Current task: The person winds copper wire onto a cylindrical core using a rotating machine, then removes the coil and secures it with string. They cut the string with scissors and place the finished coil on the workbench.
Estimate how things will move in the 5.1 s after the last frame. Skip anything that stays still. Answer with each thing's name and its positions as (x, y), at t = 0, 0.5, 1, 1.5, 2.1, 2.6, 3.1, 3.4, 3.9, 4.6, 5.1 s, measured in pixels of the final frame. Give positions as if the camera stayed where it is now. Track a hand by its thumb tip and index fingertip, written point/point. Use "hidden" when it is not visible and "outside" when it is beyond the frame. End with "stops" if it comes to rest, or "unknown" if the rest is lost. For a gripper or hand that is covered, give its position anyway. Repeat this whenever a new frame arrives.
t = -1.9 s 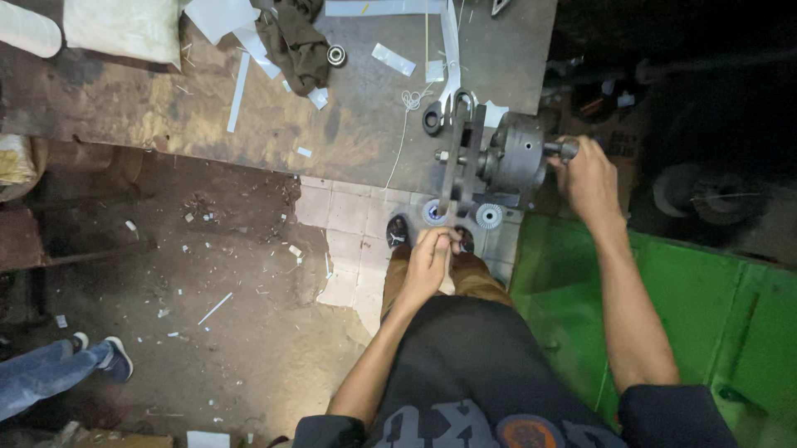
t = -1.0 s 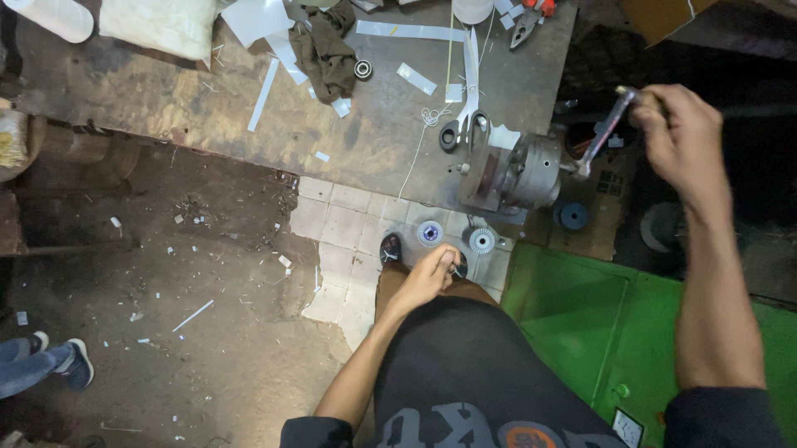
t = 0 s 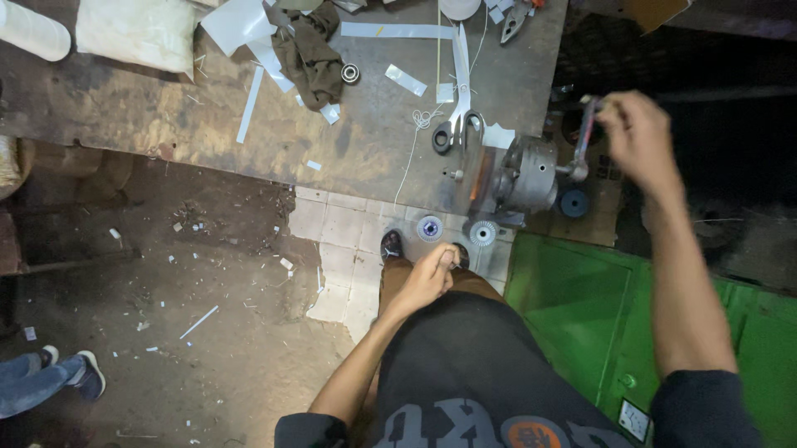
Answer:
metal crank with wooden handle: (585, 132) (577, 210) (587, 137) (567, 213) (604, 146) (576, 180) (609, 164) (567, 199) (614, 122) (562, 190) (576, 123)
coil former with copper wire: (482, 175) (480, 172) (478, 181) (479, 179) (479, 179) (483, 179) (480, 168) (484, 174) (481, 165) (479, 165) (482, 155)
white string: (415, 141) (415, 141) (415, 141) (415, 141) (415, 141) (415, 141) (415, 141) (418, 161) (438, 159) (437, 165) (433, 165)
right hand: (604, 111)/(607, 106) (576, 263)/(573, 248) (609, 114)/(610, 112) (563, 264)/(562, 248) (643, 138)/(651, 129) (561, 202)/(565, 198) (640, 186)/(646, 172) (556, 237)/(559, 227) (646, 106)/(664, 95) (550, 225)/(559, 214) (584, 111)/(592, 102)

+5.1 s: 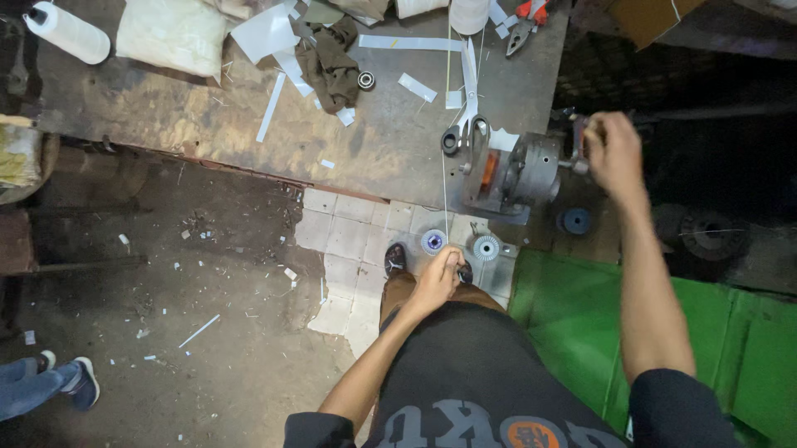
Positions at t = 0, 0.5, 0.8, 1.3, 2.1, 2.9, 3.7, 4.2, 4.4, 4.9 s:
metal crank with wooden handle: (579, 142) (607, 164) (578, 206) (589, 117) (576, 167) (574, 200) (610, 149) (576, 171) (581, 128) (586, 203)
right hand: (587, 131)/(594, 123) (635, 181)/(651, 168) (570, 257)/(576, 241) (604, 100)/(616, 95) (562, 174)/(569, 170) (571, 253)/(574, 242) (637, 165)/(646, 149) (563, 183)/(567, 179) (592, 112)/(600, 108) (587, 254)/(586, 242)

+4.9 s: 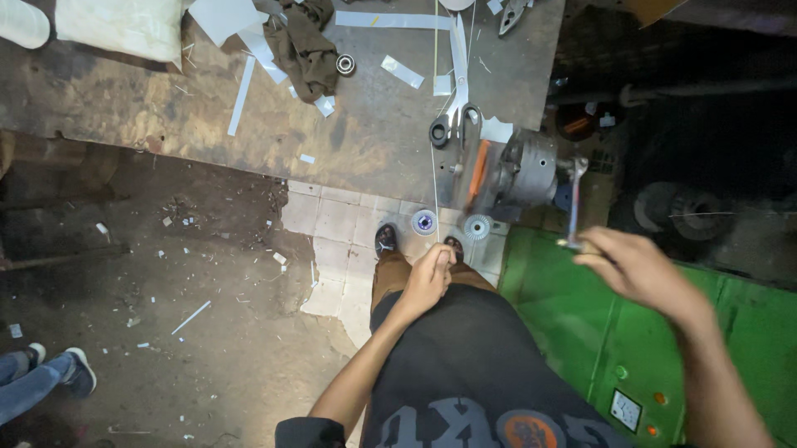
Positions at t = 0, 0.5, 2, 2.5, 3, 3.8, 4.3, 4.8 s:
metal crank with wooden handle: (575, 208) (574, 125) (568, 205) (586, 118) (563, 200) (586, 187) (567, 149) (593, 179)
right hand: (577, 262)/(576, 248) (588, 111)/(597, 102) (565, 262)/(572, 253) (606, 96)/(616, 93) (554, 250)/(562, 240) (599, 235)/(602, 226) (576, 154)/(574, 140) (619, 216)/(626, 200)

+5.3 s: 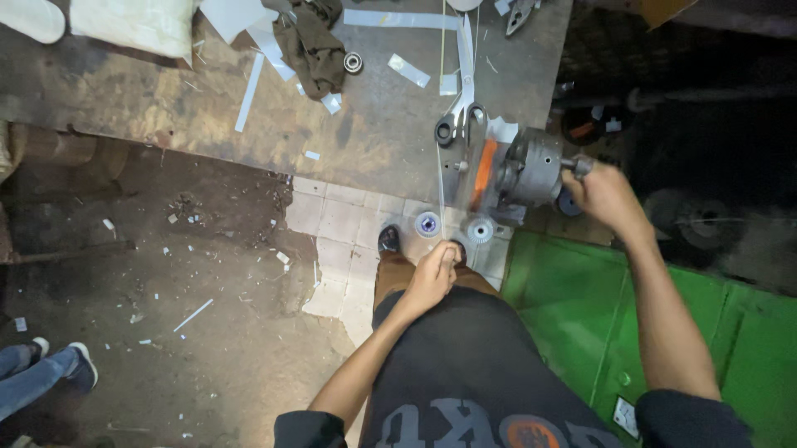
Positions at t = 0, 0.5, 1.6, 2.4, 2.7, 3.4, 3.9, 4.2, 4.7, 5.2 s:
metal crank with wooden handle: (578, 168) (619, 145) (619, 114) (578, 176) (591, 124) (573, 206) (578, 140) (605, 119) (563, 203) (583, 126)
right hand: (567, 178)/(572, 173) (646, 158)/(662, 143) (646, 98)/(668, 97) (562, 199)/(569, 196) (604, 106)/(618, 102) (563, 260)/(582, 256) (584, 130)/(594, 123) (635, 108)/(655, 105) (556, 251)/(566, 241) (594, 108)/(609, 104)

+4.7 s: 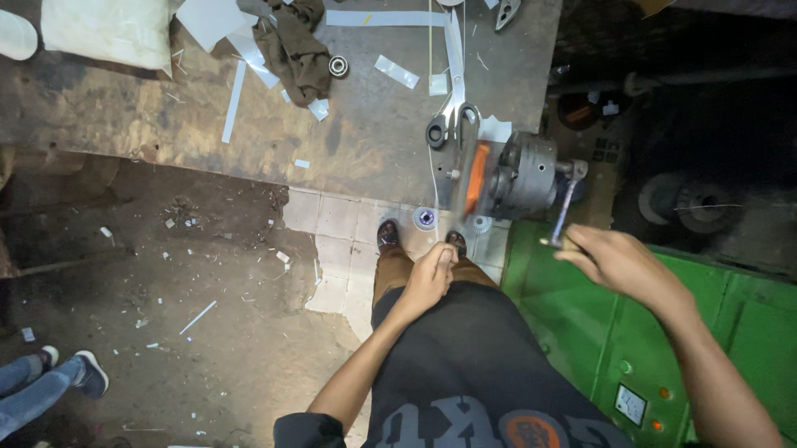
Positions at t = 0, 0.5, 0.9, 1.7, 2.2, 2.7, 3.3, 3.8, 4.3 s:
metal crank with wooden handle: (565, 208) (581, 129) (598, 192) (592, 125) (608, 187) (566, 206) (573, 136) (606, 131) (608, 159)
right hand: (560, 258)/(570, 246) (592, 111)/(608, 107) (611, 234)/(622, 226) (612, 105)/(625, 94) (621, 218)/(634, 198) (554, 256)/(570, 248) (583, 127)/(591, 119) (640, 122)/(656, 107) (640, 165)/(653, 153)

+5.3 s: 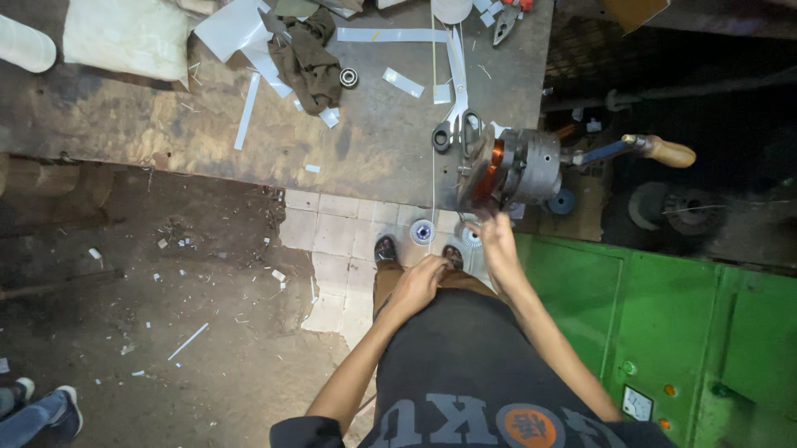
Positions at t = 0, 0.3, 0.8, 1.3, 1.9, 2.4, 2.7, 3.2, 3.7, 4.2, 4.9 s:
metal crank with wooden handle: (619, 148) (619, 148) (619, 148) (608, 160) (605, 171) (574, 212) (565, 217) (552, 211) (556, 195) (561, 210) (561, 210)
coil former with copper wire: (491, 169) (494, 167) (489, 166) (488, 175) (487, 176) (481, 185) (476, 190) (474, 191) (471, 194) (475, 199) (480, 221)
white string: (433, 174) (435, 171) (435, 172) (435, 179) (432, 177) (428, 189) (428, 189) (425, 192) (421, 199) (423, 207) (430, 226)
left hand: (439, 272)/(447, 263) (440, 275)/(446, 267) (442, 282)/(447, 273) (438, 280)/(443, 275) (441, 272)/(445, 270) (442, 273)/(447, 273) (446, 268)/(451, 270) (447, 265)/(454, 269) (447, 263)/(453, 261) (452, 287)/(461, 286) (416, 256)/(416, 249)
right hand: (491, 219)/(482, 208) (482, 225)/(484, 211) (517, 224)/(517, 215) (624, 168)/(640, 160) (642, 170)/(630, 177) (587, 228)/(586, 238) (563, 244)/(571, 256) (539, 235)/(548, 238) (536, 227)/(544, 215) (461, 237)/(494, 199) (454, 246)/(492, 198)

